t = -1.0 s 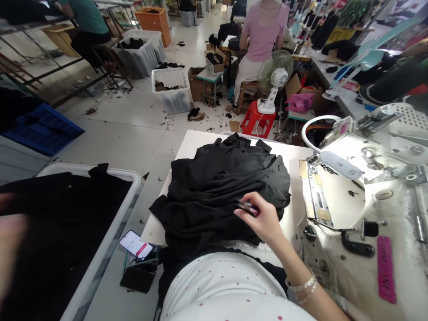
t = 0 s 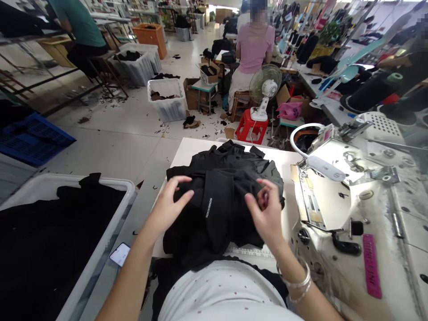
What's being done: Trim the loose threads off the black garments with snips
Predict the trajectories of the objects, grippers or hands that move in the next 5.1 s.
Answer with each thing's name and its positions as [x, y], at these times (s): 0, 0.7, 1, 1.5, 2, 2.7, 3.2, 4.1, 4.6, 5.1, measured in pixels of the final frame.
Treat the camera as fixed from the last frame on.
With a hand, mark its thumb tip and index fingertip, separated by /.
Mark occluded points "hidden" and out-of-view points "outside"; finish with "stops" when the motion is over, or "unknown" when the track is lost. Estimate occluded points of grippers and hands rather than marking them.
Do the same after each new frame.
thread snips: [262, 198] [294, 189] [231, 226] [251, 217] [244, 213] [236, 215] [229, 224] [230, 225] [266, 200] [231, 210]
black garment: [215, 212] [229, 221] [210, 225] [214, 237] [212, 236] [216, 236] [216, 237] [217, 239] [195, 234] [48, 247]
left hand: [194, 191]/[193, 180] [198, 184]/[193, 200] [203, 190]/[201, 204] [205, 223]/[222, 225] [216, 225]/[206, 228] [215, 217]/[198, 222] [220, 220]/[202, 223] [221, 228]/[205, 227] [181, 216]/[165, 218] unknown
right hand: [246, 196]/[255, 181] [277, 191]/[272, 189] [216, 230]/[217, 231] [232, 225]/[222, 217] [231, 222]/[220, 202] [239, 217]/[232, 221] [231, 224]/[234, 231] [231, 224]/[236, 231] [268, 192]/[258, 197] [223, 221]/[230, 210]

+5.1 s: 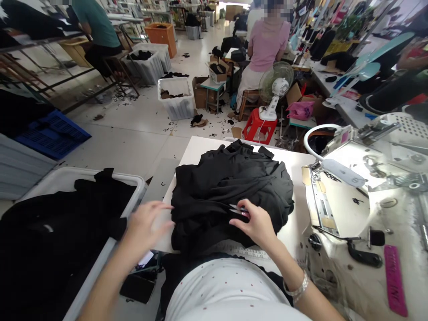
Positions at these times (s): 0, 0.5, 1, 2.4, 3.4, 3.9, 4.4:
thread snips: [239, 210] [220, 206] [287, 186] [250, 227] [253, 215] [240, 220] [245, 219]
black garment: [211, 223] [213, 217] [230, 212] [235, 214] [234, 220] stops
right hand: [232, 220]/[238, 210] [216, 209]/[219, 201] [269, 184]/[278, 193] [236, 230]/[230, 226] [257, 212]/[249, 215] [244, 217]/[247, 227] [249, 216]/[250, 226]

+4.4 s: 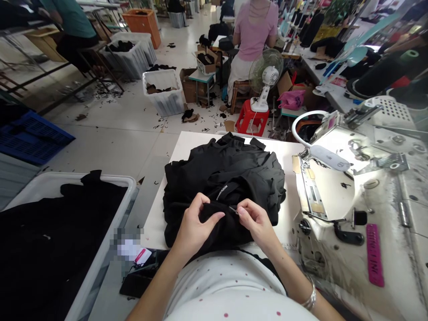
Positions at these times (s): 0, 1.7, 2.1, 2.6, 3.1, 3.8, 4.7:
thread snips: [235, 211] [229, 212] [204, 215] [321, 192] [240, 207] [246, 224] [234, 216]
black garment: hidden [204, 217] [206, 217] [245, 192] [227, 200] [226, 214] [220, 220]
left hand: [220, 211]/[208, 211] [166, 222]/[165, 220] [180, 222]/[185, 216] [201, 194]/[210, 196] [218, 218]/[221, 224] [219, 216]/[226, 216] [218, 212]/[199, 211]
right hand: [238, 208]/[240, 218] [223, 219]/[224, 209] [195, 223]/[201, 216] [293, 190]/[295, 209] [234, 208]/[231, 205] [230, 229]/[236, 236] [218, 226]/[213, 202]

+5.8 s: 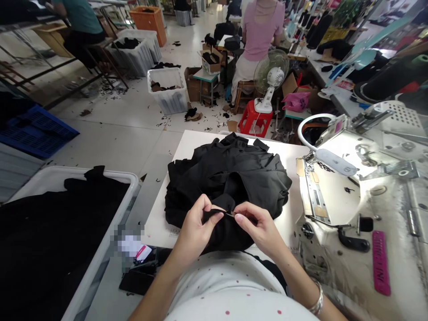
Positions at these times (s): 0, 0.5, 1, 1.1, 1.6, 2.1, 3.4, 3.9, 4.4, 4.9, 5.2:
thread snips: [231, 215] [246, 204] [236, 200] [225, 205] [265, 189] [284, 209] [249, 227] [245, 226] [243, 222] [231, 222] [226, 224]
black garment: hidden hidden [210, 217] [210, 217] [219, 213] [231, 224] [221, 242] [220, 241] [221, 240] [223, 238] [221, 241]
left hand: [220, 209]/[204, 215] [194, 212]/[182, 219] unknown
right hand: [235, 216]/[234, 221] [248, 203]/[244, 207] [229, 203]/[231, 198] [218, 204]/[220, 200] [250, 185]/[252, 193] [266, 204]/[279, 198] [230, 224]/[235, 223] [233, 223]/[233, 229] [227, 226]/[220, 214] [237, 220]/[235, 225] [229, 221]/[230, 228]

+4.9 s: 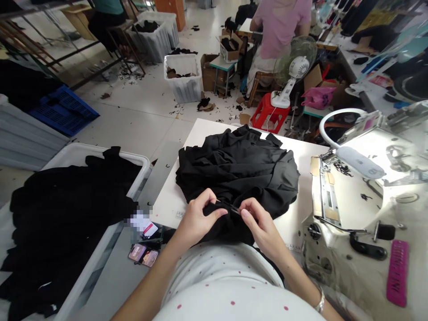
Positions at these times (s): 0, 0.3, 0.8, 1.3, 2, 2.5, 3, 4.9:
thread snips: [237, 210] [231, 212] [241, 206] [235, 211] [237, 207] [278, 185] [259, 192] hidden
black garment: [227, 223] [225, 225] [225, 229] [225, 226] [222, 228] [135, 230] [40, 232] hidden
black garment: hidden hidden hidden hidden hidden hidden [241, 202] [273, 224]
right hand: [243, 209]/[240, 214] [235, 209]/[235, 216] [242, 203]/[241, 209] [237, 211]/[238, 216] [238, 205]/[237, 210] [282, 181]/[272, 184] [249, 191]/[251, 191] unknown

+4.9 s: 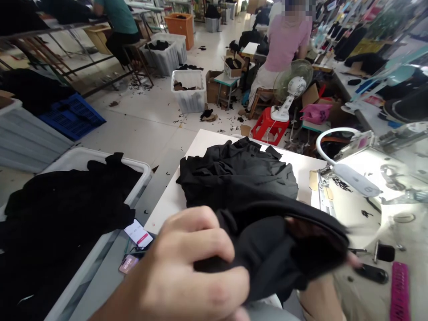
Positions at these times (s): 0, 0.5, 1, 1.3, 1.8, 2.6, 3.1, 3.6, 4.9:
thread snips: hidden [260, 237] [239, 219] [238, 229] [254, 231] [238, 229] [234, 230] [241, 232] [246, 199]
black garment: [271, 241] [233, 230] [230, 229] [225, 231] [230, 234] [232, 236] [231, 237] [231, 236] [71, 218]
left hand: [248, 310]/[249, 298] [210, 226]/[217, 226] [217, 208]/[216, 213] [214, 213]/[217, 214] [226, 219]/[218, 221] [230, 225]/[216, 220] [230, 227]/[216, 222] [227, 224]/[214, 220] [180, 189]/[179, 174]

